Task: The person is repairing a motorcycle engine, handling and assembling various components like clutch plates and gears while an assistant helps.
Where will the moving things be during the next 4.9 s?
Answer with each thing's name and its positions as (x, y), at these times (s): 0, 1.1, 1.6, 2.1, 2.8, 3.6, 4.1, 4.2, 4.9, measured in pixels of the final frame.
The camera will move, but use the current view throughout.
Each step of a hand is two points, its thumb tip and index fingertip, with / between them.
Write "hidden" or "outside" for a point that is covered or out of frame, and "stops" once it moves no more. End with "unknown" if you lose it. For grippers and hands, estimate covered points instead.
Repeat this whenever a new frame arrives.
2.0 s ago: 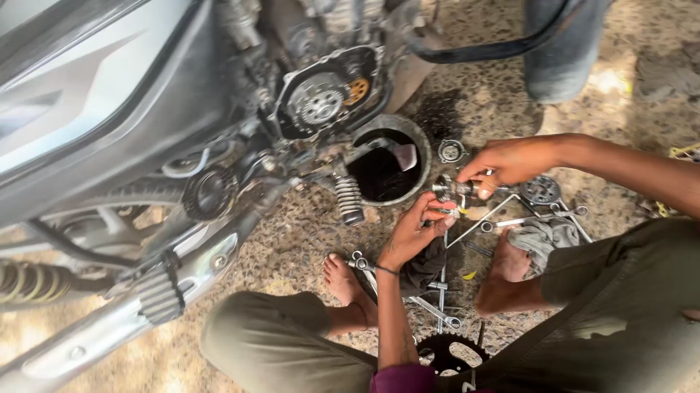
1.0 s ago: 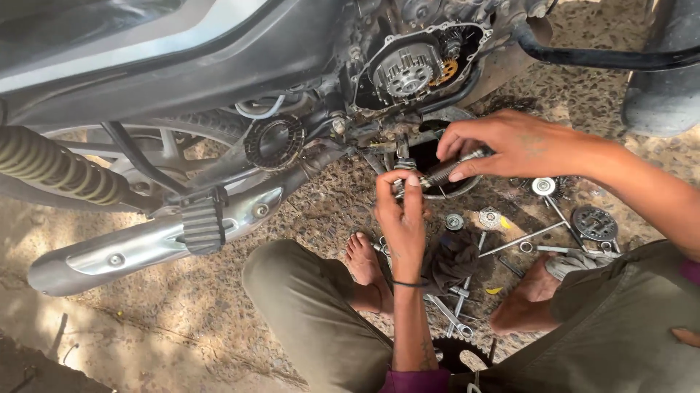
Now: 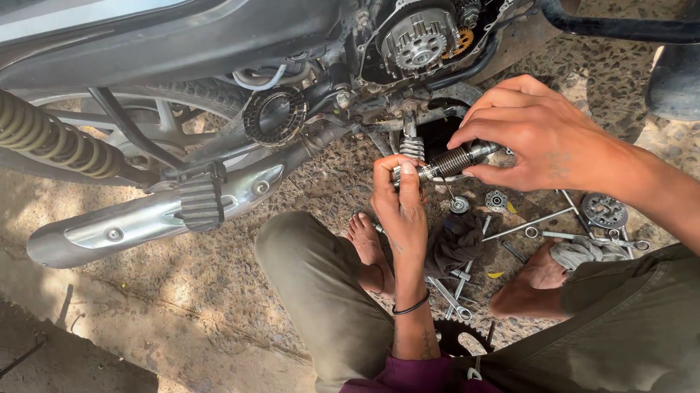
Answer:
metal gear shaft with coil spring: (446, 165) hidden hidden (458, 77) (486, 79) (522, 70) (493, 94) stops

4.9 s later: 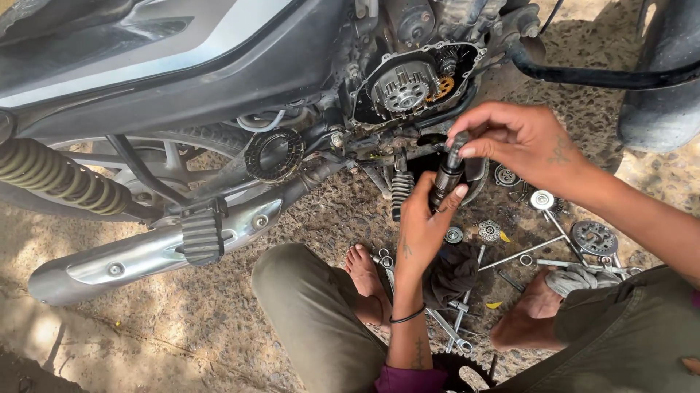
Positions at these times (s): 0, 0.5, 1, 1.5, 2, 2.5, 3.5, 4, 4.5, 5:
metal gear shaft with coil spring: (448, 172) (433, 167) (448, 177) (447, 167) (450, 164) (436, 136) (422, 135) stops
left hand: (466, 188)/(447, 188) (439, 186)/(421, 184) (449, 191)/(423, 184) (437, 186)/(416, 161) (435, 184)/(422, 163) (412, 168)/(409, 153) (443, 177)/(410, 149) (438, 175)/(414, 155) (439, 177)/(429, 162) (440, 180)/(430, 166)
right hand: (467, 151)/(455, 135) (478, 128)/(464, 118) (480, 181)/(450, 146) (463, 189)/(459, 176) (457, 182)/(451, 163) (433, 149)/(433, 156) (417, 129)/(417, 153) (412, 131)/(411, 150) (421, 129)/(416, 135) (422, 134)/(420, 134)

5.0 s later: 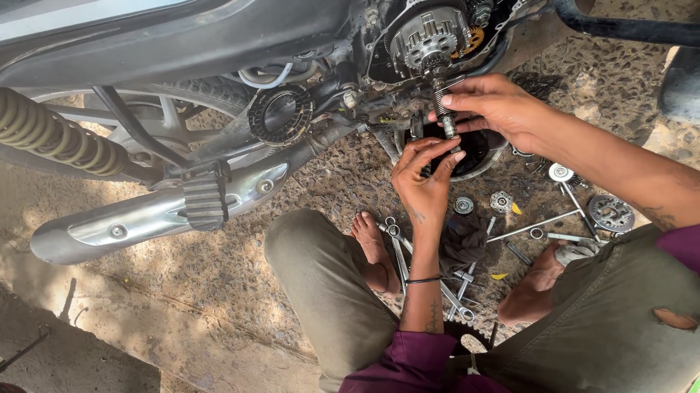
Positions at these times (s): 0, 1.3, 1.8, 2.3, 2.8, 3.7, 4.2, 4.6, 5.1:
metal gear shaft with coil spring: (442, 98) (444, 101) (443, 100) (443, 99) (443, 100) (446, 100) (447, 100) (442, 119) (441, 150)
left hand: (462, 154)/(452, 138) (464, 156)/(453, 139) (462, 156)/(451, 139) (462, 156)/(451, 139) (460, 156)/(449, 139) (466, 155)/(458, 141) (468, 158)/(466, 139) (422, 145)/(408, 119) (446, 171)/(423, 125)
right hand: (445, 101)/(442, 101) (463, 84)/(462, 73) (468, 98)/(460, 72) (470, 85)/(472, 76) (468, 84)/(463, 71) (444, 104)/(442, 97) (448, 106)/(441, 99) (455, 146)/(442, 133) (467, 170)/(446, 143)

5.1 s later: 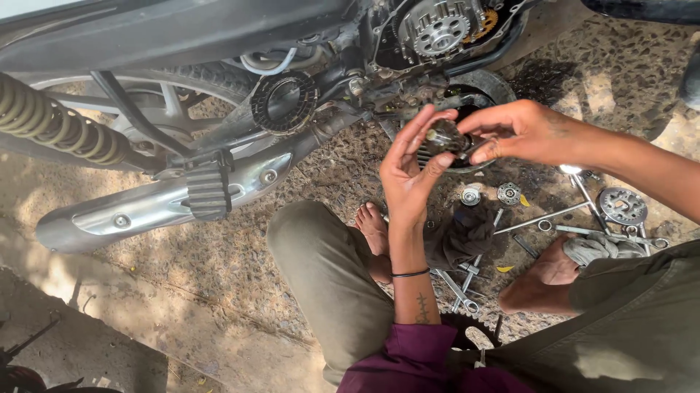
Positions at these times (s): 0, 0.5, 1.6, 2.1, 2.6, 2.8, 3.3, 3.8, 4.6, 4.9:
metal gear shaft with coil spring: (451, 139) (451, 139) (456, 141) (565, 135) (694, 202) (653, 234) (651, 269) (649, 272) hidden hidden
round silver clutch pressure plate: (622, 205) (622, 205) (622, 205) (622, 205) (622, 205) (622, 205) (622, 205) (622, 205) (624, 207) (639, 166)
left hand: (457, 160)/(434, 113) (432, 147)/(411, 108) (431, 146)/(400, 109) (478, 156)/(451, 110) (458, 148)/(449, 120) (437, 145)/(429, 124) (404, 141)/(397, 128) (410, 149)/(403, 134) (394, 144)/(390, 130) (420, 150)/(419, 131)
right hand: (477, 161)/(455, 133) (472, 148)/(452, 131) (462, 166)/(456, 135) (568, 152)/(549, 125) (683, 220)/(693, 201) (629, 238)/(647, 233) (628, 275)/(652, 277) (635, 275)/(655, 277) (610, 205)/(615, 196) (642, 173)/(633, 159)

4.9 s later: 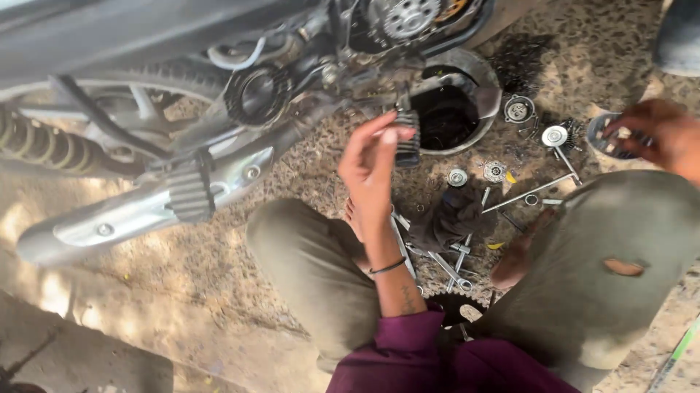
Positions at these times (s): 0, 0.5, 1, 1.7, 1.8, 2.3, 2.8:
round silver clutch pressure plate: (617, 135) (427, 103) (414, 96) (424, 38) (421, 35) (419, 31) (415, 31)
left hand: (391, 134)/(389, 115) (419, 136)/(392, 96) (401, 125)/(386, 107) (400, 64)/(391, 57) (398, 60)/(389, 52) (393, 53)/(382, 45) (402, 45)/(392, 70)
right hand: (621, 142)/(611, 128) (451, 101)/(435, 93) (449, 77)/(428, 61) (451, 29)/(452, 17) (450, 26)/(452, 14) (447, 19)/(453, 13) (433, 22)/(473, 9)

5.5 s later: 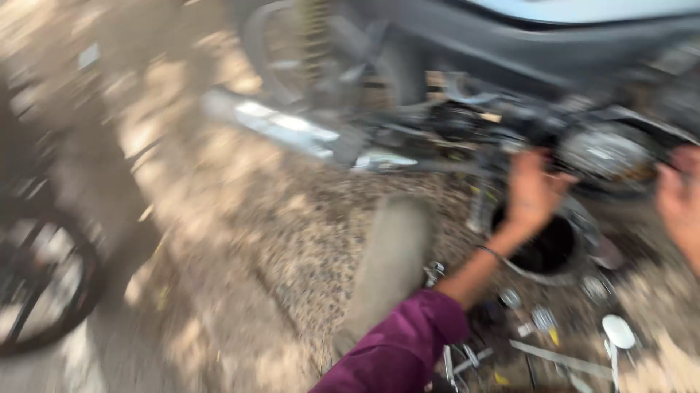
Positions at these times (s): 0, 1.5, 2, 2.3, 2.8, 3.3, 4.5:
dark brown rag: (488, 323) (620, 298) (605, 201) (584, 225) (575, 206) (666, 203) (618, 155)
left hand: (569, 172)/(546, 155) (599, 255)/(613, 248) (571, 209)/(578, 191) (593, 228)/(587, 219) (580, 182)/(581, 156) (613, 145)/(631, 121) (581, 134)/(617, 120)

